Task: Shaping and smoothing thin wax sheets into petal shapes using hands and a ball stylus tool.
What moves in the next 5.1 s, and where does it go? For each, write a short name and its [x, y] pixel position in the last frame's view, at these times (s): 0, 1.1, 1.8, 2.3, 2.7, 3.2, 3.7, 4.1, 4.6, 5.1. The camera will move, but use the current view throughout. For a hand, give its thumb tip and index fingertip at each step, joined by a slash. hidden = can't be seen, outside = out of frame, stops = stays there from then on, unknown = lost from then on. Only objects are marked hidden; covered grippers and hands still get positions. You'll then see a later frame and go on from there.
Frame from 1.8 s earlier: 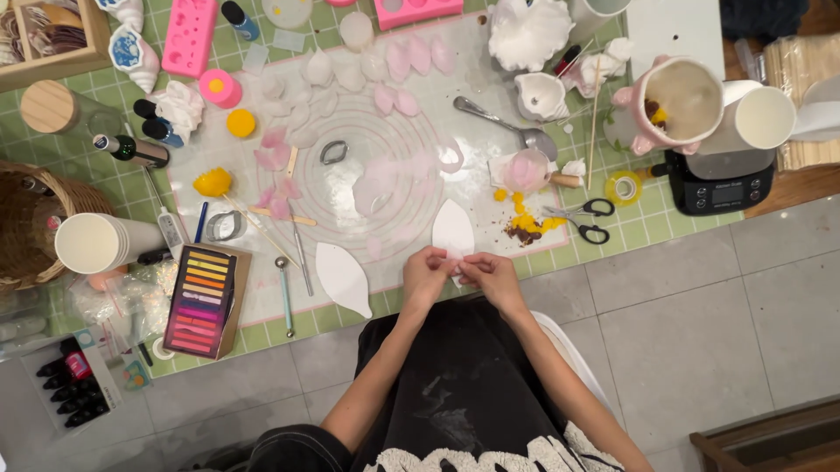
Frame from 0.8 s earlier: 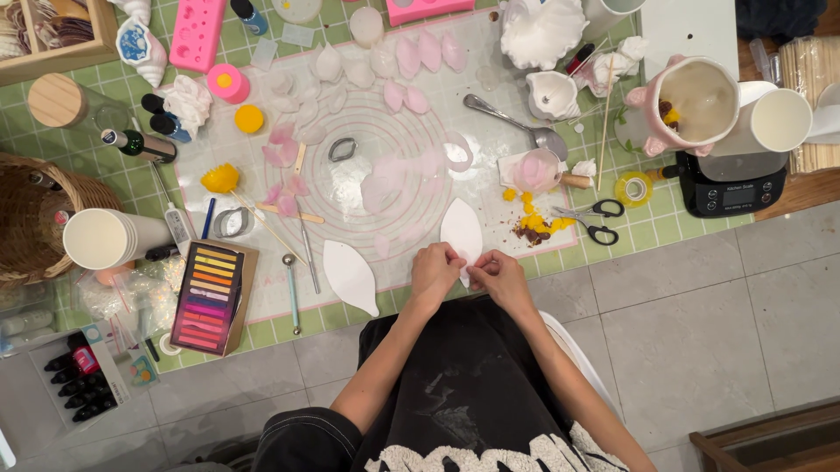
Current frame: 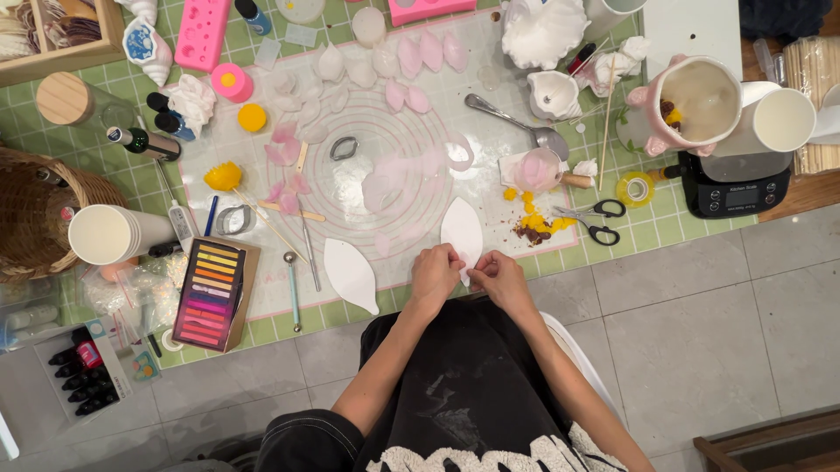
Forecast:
white leaf-shaped veiner mold half: [350, 274] [349, 276] [406, 266] [465, 235] [467, 235] [467, 233] [464, 223] stops
left hand: [459, 263]/[455, 262] [348, 274]/[329, 272] [400, 270]/[388, 254] [461, 239]/[444, 224] [464, 240]/[447, 222] [461, 262]/[451, 260] [460, 252]/[453, 248] [461, 259]/[452, 252] [459, 259]/[452, 250] [461, 256]/[447, 241]
right hand: [470, 271]/[479, 272] [467, 274]/[477, 273] [476, 268]/[465, 268] [480, 245]/[484, 243] [482, 246]/[488, 244] [470, 269]/[485, 278] [468, 256]/[484, 263] [468, 259]/[485, 270] stops

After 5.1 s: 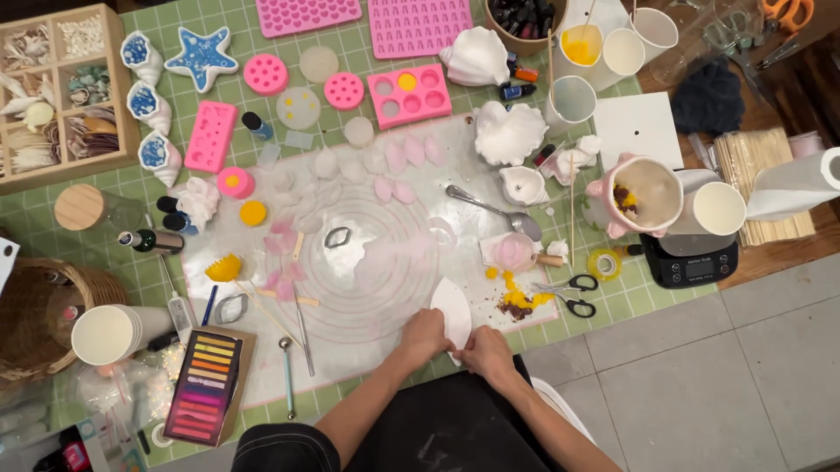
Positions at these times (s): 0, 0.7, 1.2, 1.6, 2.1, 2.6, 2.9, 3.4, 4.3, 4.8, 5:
white leaf-shaped veiner mold half: [451, 315] [449, 305] [451, 310] [452, 310] [452, 310] [451, 305] [450, 308] [451, 306] [449, 301] [451, 296] [449, 293]
left hand: [449, 346]/[434, 331] [444, 330]/[433, 328] [444, 335]/[435, 339] [451, 335]/[440, 339] [449, 333]/[440, 337] [450, 329]/[439, 334] [450, 332]/[439, 337] [452, 327]/[440, 331] [450, 317]/[440, 326] [447, 314]/[440, 324] [443, 308]/[434, 305]
right hand: [456, 352]/[469, 360] [454, 335]/[467, 345] [455, 341]/[466, 350] [458, 341]/[469, 349] [457, 335]/[471, 353] [458, 330]/[465, 346] [456, 335]/[468, 351] [459, 330]/[469, 347] [459, 320]/[474, 331] [457, 320]/[470, 334] [457, 318]/[472, 317]

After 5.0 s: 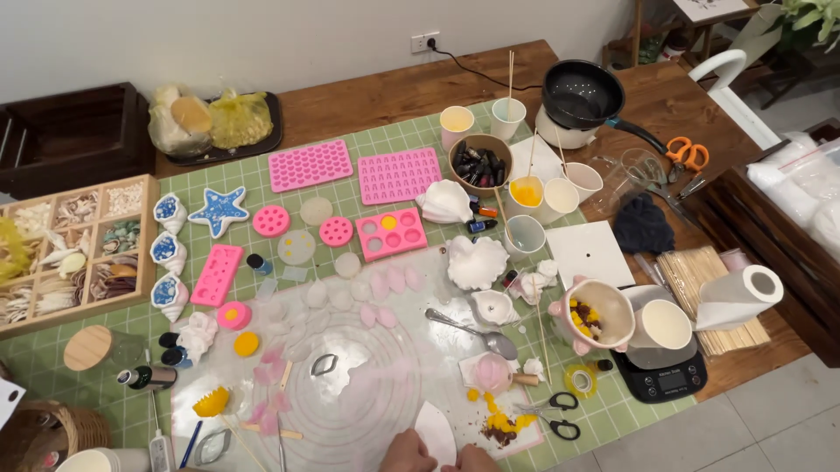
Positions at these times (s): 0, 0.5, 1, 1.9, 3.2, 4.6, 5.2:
white leaf-shaped veiner mold half: [436, 437] [436, 439] [436, 446] [435, 455] [431, 459] outside outside
left hand: [430, 455]/[420, 452] [428, 467]/[418, 471] outside outside outside outside outside
right hand: [447, 467]/[463, 465] [442, 463]/outside [441, 469]/outside outside outside [467, 466]/outside outside

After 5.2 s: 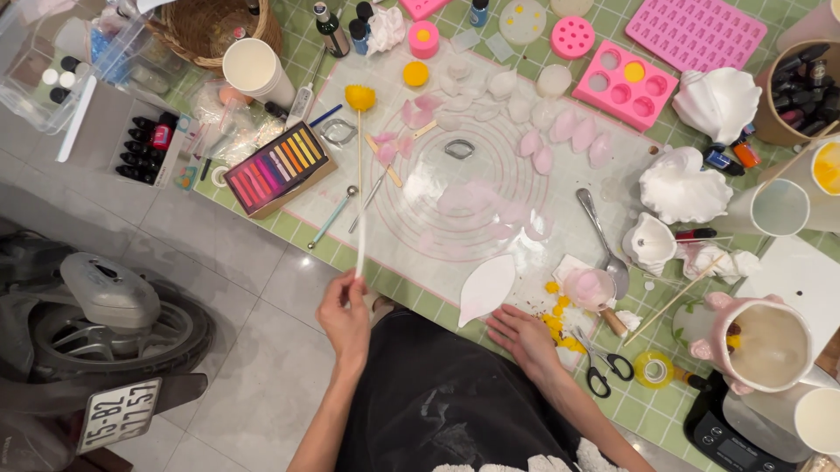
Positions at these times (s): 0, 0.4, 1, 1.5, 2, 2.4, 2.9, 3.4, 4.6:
white leaf-shaped veiner mold half: [361, 246] [378, 252] stops
thin pale pink wax petal: [472, 305] [472, 305] [474, 301] [472, 299] [468, 303] [483, 302] [483, 271] [483, 254] [530, 243]
light blue ball stylus tool: [332, 216] [332, 216] [332, 216] [332, 216] [332, 216] [332, 216] [332, 216] [330, 208] [493, 256]
left hand: [361, 279]/[364, 275] [375, 284]/[370, 283] [475, 309]/[464, 296] [473, 304]/[466, 298] [467, 296]/[460, 296] [476, 305]/[469, 305] [473, 272]/[471, 277] [325, 214]/[321, 213] [476, 276]/[471, 265]
right hand: [509, 315]/[502, 307] [495, 314]/[497, 308] [489, 312]/[499, 300] [489, 311]/[501, 301] [499, 316]/[507, 297] [515, 301]/[511, 285] [493, 248]/[458, 234] [517, 196]/[447, 191] [611, 202]/[500, 185]

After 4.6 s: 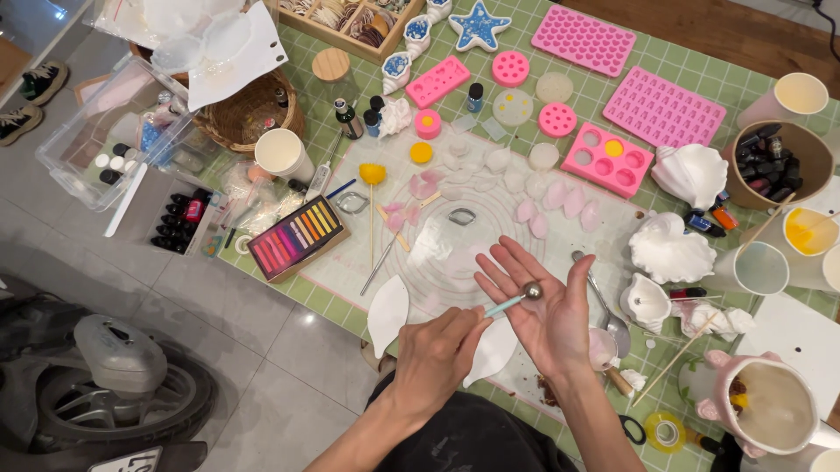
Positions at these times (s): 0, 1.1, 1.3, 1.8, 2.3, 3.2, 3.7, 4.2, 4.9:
thin pale pink wax petal: [532, 296] [504, 295] [501, 291] [504, 292] [511, 282] [524, 297] [525, 296] [519, 302] [483, 305]
light blue ball stylus tool: [499, 308] [467, 307] [464, 304] [466, 305] [468, 303] [492, 324] [495, 328] [491, 319] [443, 282]
left hand: [485, 324]/[480, 314] [451, 316]/[442, 310] [448, 314]/[440, 310] [453, 318]/[439, 317] [447, 313]/[446, 318] [479, 343]/[467, 343] [485, 343]/[470, 336] [481, 330]/[464, 346] [458, 301]/[457, 288]
right hand: [597, 254]/[501, 243] [570, 242]/[475, 233] [561, 237]/[473, 229] [558, 236]/[474, 228] [567, 236]/[487, 224] [581, 237]/[489, 228] [594, 243]/[490, 233] [597, 257]/[501, 231] [512, 252]/[459, 253]

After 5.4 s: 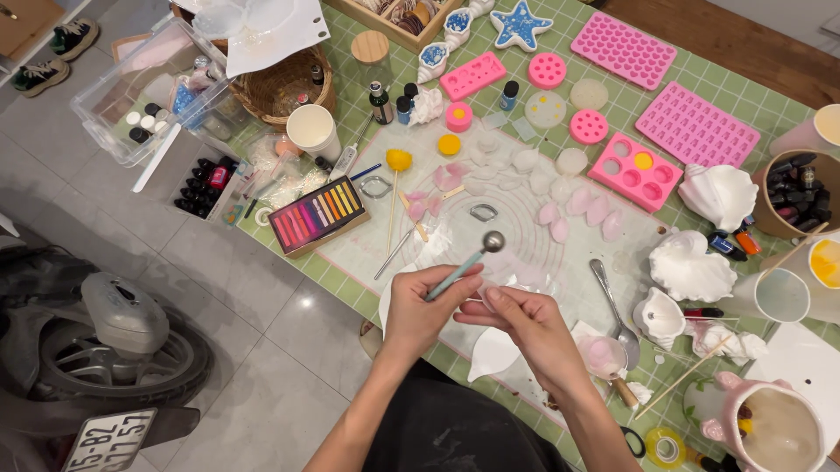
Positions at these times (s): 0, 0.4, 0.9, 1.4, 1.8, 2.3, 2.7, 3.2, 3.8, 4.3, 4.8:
thin pale pink wax petal: [486, 294] [484, 302] [485, 298] [486, 305] [484, 299] [484, 301] [482, 304] [482, 312] [493, 298] [506, 293] [558, 240]
light blue ball stylus tool: [458, 271] [447, 276] [445, 271] [460, 279] [449, 273] [458, 274] [445, 274] [441, 280] [453, 272] [491, 270] [364, 263]
left hand: [473, 282]/[475, 274] [469, 293]/[475, 287] [469, 291]/[474, 285] [479, 297]/[484, 290] [466, 283]/[473, 281] [468, 283]/[471, 283] [463, 293]/[469, 284] [462, 300]/[467, 293] [473, 298]/[475, 287] [499, 287]/[493, 285] [372, 266]/[365, 272]
right hand: [494, 291]/[469, 288] [493, 302]/[467, 302] [492, 304]/[467, 303] [496, 301]/[474, 297] [497, 302]/[478, 300] [495, 304]/[478, 300] [497, 309]/[476, 309] [492, 317]/[471, 319] [505, 302]/[482, 298] [510, 302]/[503, 291] [568, 236]/[566, 235]

